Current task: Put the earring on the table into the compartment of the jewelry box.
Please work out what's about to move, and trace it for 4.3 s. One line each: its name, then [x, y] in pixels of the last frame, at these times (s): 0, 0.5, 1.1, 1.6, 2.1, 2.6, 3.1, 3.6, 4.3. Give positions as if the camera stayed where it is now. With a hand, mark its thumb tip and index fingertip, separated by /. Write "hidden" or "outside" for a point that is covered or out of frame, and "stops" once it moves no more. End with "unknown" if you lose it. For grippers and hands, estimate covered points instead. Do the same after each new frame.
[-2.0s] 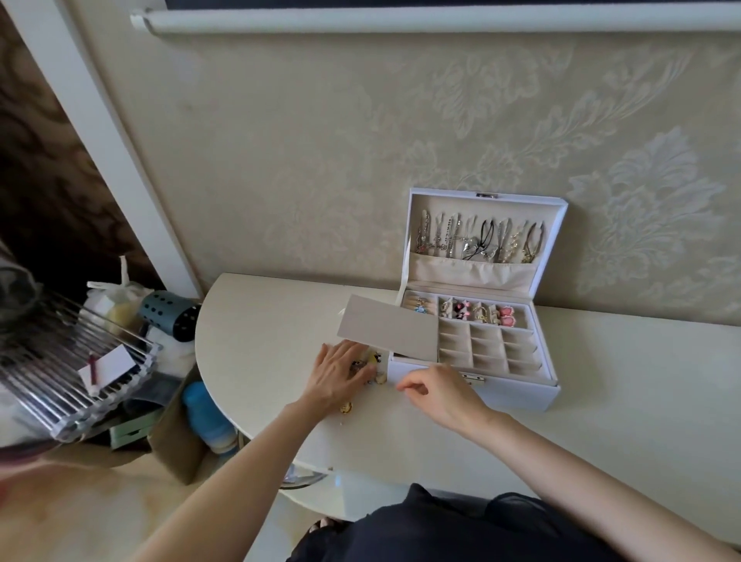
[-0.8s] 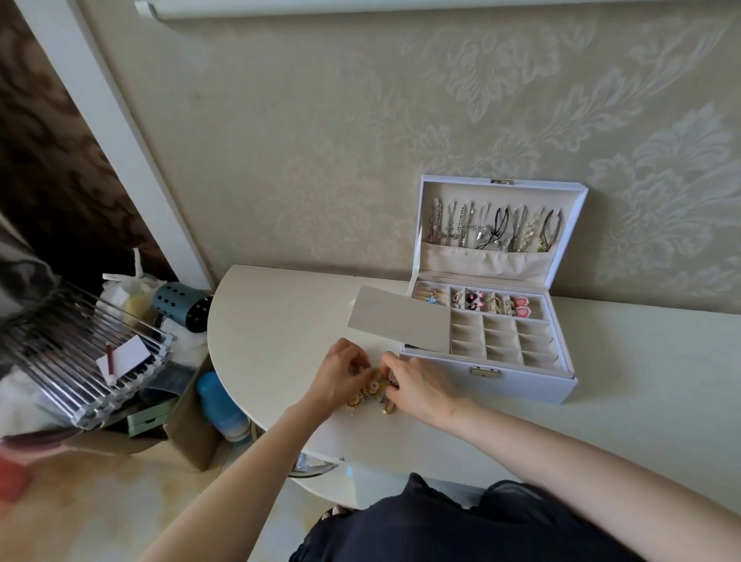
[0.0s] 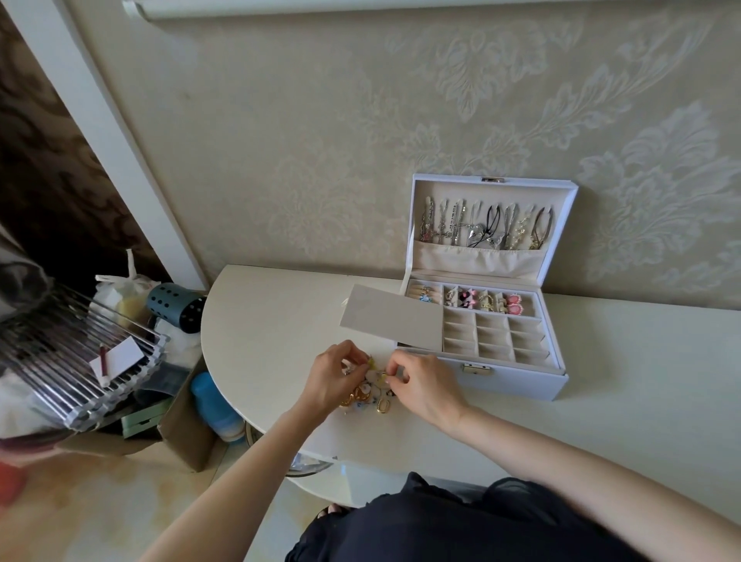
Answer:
yellow earring: [369, 364] [380, 367] [447, 324] [448, 327] [449, 330] stops
yellow earring: [383, 373] [395, 374] [462, 322] [463, 327] [465, 331] stops
left hand: [365, 366]/[365, 365] [374, 369]/[388, 350] [449, 319]/[441, 318] [453, 318]/[454, 317] [451, 321]/[447, 316] [378, 361]/[377, 354] [342, 397]/[337, 385] [356, 394]/[344, 386] [347, 378]/[345, 368]
right hand: [391, 373]/[388, 375] [406, 383]/[409, 385] [466, 321]/[468, 318] [467, 330]/[458, 328] [470, 324]/[468, 324] [410, 396]/[398, 385] [384, 411]/[383, 400] [386, 415]/[391, 407] [390, 410]/[394, 409]

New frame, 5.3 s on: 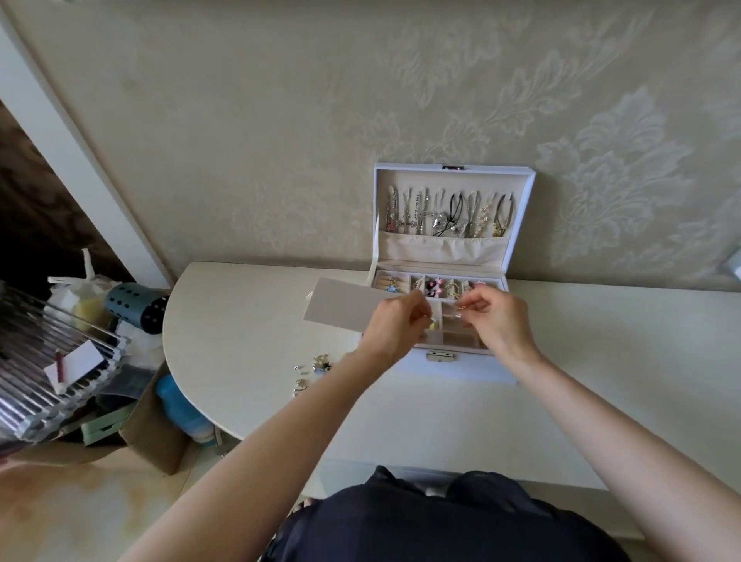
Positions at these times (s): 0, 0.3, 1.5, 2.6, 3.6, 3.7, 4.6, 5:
gold hoop earring: [459, 309] [465, 322] [464, 328] stops
round gold earring: [319, 393] [319, 393] [319, 393] [331, 374] [289, 364] [295, 366] [435, 324] [485, 325]
round gold earring: [332, 386] [332, 386] [332, 386] hidden [329, 374] [334, 371] [449, 345] [502, 333]
left hand: [426, 320]/[425, 318] [456, 313]/[451, 310] [316, 391]/[307, 383] [335, 374]/[330, 371] [301, 375]/[293, 356] [309, 375]/[301, 355] [433, 333]/[437, 313] [476, 332]/[476, 324]
right hand: [462, 315]/[456, 307] [464, 320]/[459, 315] [348, 376]/[341, 371] [360, 373]/[358, 376] [337, 376]/[338, 371] [343, 378]/[347, 374] [453, 343]/[442, 326] [504, 340]/[502, 328]

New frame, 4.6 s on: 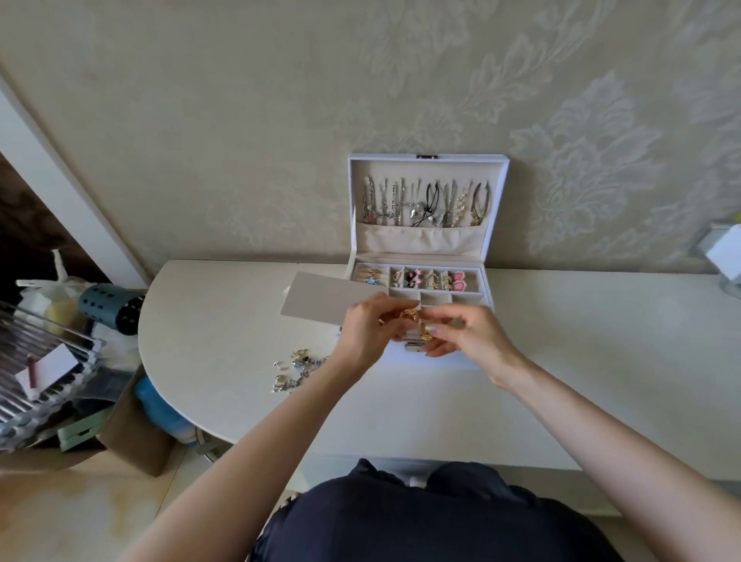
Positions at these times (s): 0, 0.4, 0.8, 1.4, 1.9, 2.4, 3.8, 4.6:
round gold earring: [410, 314] [459, 314] hidden hidden hidden [464, 333] stops
round gold earring: [426, 335] [479, 321] [479, 330] hidden hidden [475, 333] stops
blue dangling earring: hidden hidden hidden hidden hidden hidden [347, 327] [441, 314]
blue dangling earring: [318, 388] [318, 388] [318, 388] [318, 388] [318, 388] [318, 388] [371, 329] [469, 312]
left hand: [410, 323]/[414, 304] [454, 321]/[454, 314] [457, 317]/[471, 320] [458, 318]/[455, 318] [411, 308]/[409, 301] [299, 373]/[294, 366] [336, 322]/[326, 328] [436, 317]/[432, 317]
right hand: [431, 332]/[420, 317] [480, 328]/[479, 316] [484, 337]/[481, 329] [487, 324]/[482, 325] [438, 313]/[440, 316] [335, 377]/[317, 368] [380, 334]/[387, 335] [474, 316]/[468, 308]

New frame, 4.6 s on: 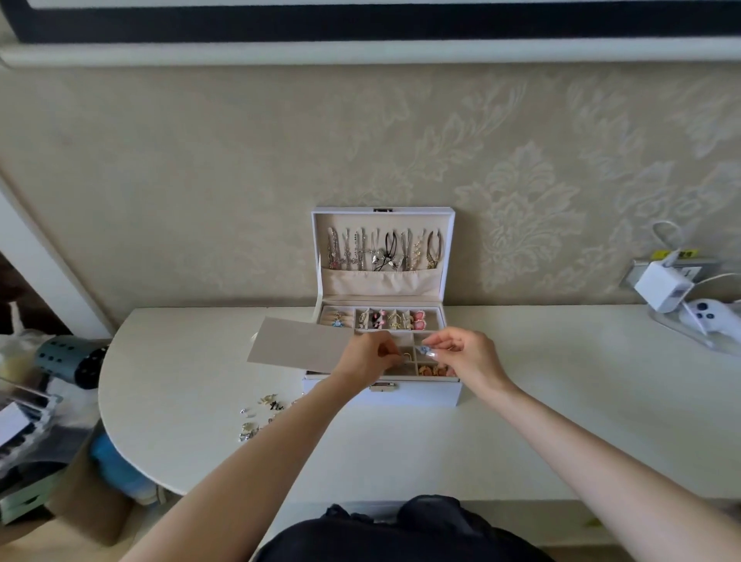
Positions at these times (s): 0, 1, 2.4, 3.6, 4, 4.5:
blue dangling earring: [403, 353] [389, 352] [391, 371] stops
blue dangling earring: [427, 351] [403, 352] [405, 372] stops
pink earring: hidden hidden [323, 436] [332, 429] [331, 424] [361, 350]
pink earring: hidden hidden hidden [292, 399] [295, 398] [335, 366]
left hand: [399, 356]/[395, 356] [377, 350]/[376, 349] [310, 434]/[315, 428] [294, 403]/[286, 395] [292, 402]/[291, 400] [335, 362]/[340, 359]
right hand: [433, 354]/[426, 347] [411, 359]/[403, 348] [329, 436]/[322, 434] [333, 432]/[330, 430] [335, 428]/[328, 426] [365, 356]/[360, 350]

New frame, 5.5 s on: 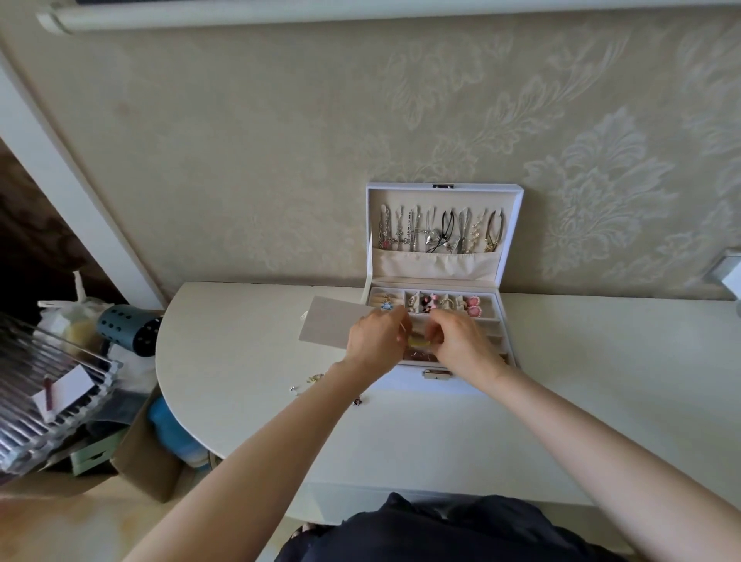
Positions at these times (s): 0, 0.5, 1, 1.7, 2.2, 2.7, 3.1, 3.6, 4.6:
black earring: [357, 401] [357, 401] [356, 405] [374, 387] [446, 354] [511, 330] [500, 335] [486, 346] [491, 346]
black earring: [325, 386] [325, 386] [325, 386] [329, 369] [397, 340] [483, 333] [487, 340] [486, 342] [482, 347]
left hand: [399, 337]/[406, 324] [318, 382]/[315, 378] [307, 391]/[305, 382] [329, 369]/[322, 369] [393, 341]/[395, 339] [481, 326]/[480, 323] [483, 335]/[486, 333] [451, 330]/[458, 329] [312, 384]/[314, 379]
right hand: [436, 345]/[429, 340] [366, 397]/[359, 387] [350, 409]/[356, 398] [378, 388]/[380, 387] [449, 351]/[448, 349] [517, 330]/[522, 329] [509, 332]/[510, 332] [491, 341]/[490, 337] [363, 382]/[352, 372]

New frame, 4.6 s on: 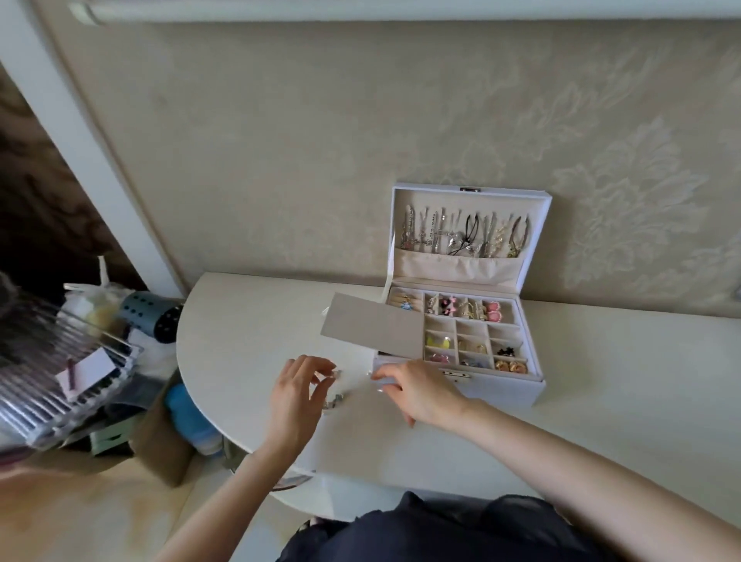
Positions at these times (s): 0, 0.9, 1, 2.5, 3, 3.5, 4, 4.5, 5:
small silver earring: hidden [382, 403] [387, 405] [404, 412] [401, 396] [398, 392] [446, 332] [447, 315] [446, 321]
small silver earring: hidden hidden hidden [375, 386] [381, 389] [389, 390] [427, 335] [435, 315] [433, 321]
left hand: [329, 380]/[332, 374] [342, 401]/[352, 396] [344, 397]/[351, 390] [374, 388]/[375, 380] [379, 391]/[373, 386] [388, 394]/[379, 388] [427, 337]/[420, 335] [436, 311]/[431, 308] [388, 341]/[385, 329]
right hand: [381, 381]/[369, 370] [385, 400]/[369, 389] [388, 401]/[372, 392] [405, 407]/[400, 401] [401, 398]/[401, 393] [407, 395]/[394, 391] [448, 332]/[443, 327] [454, 315]/[447, 309] [420, 350]/[414, 350]

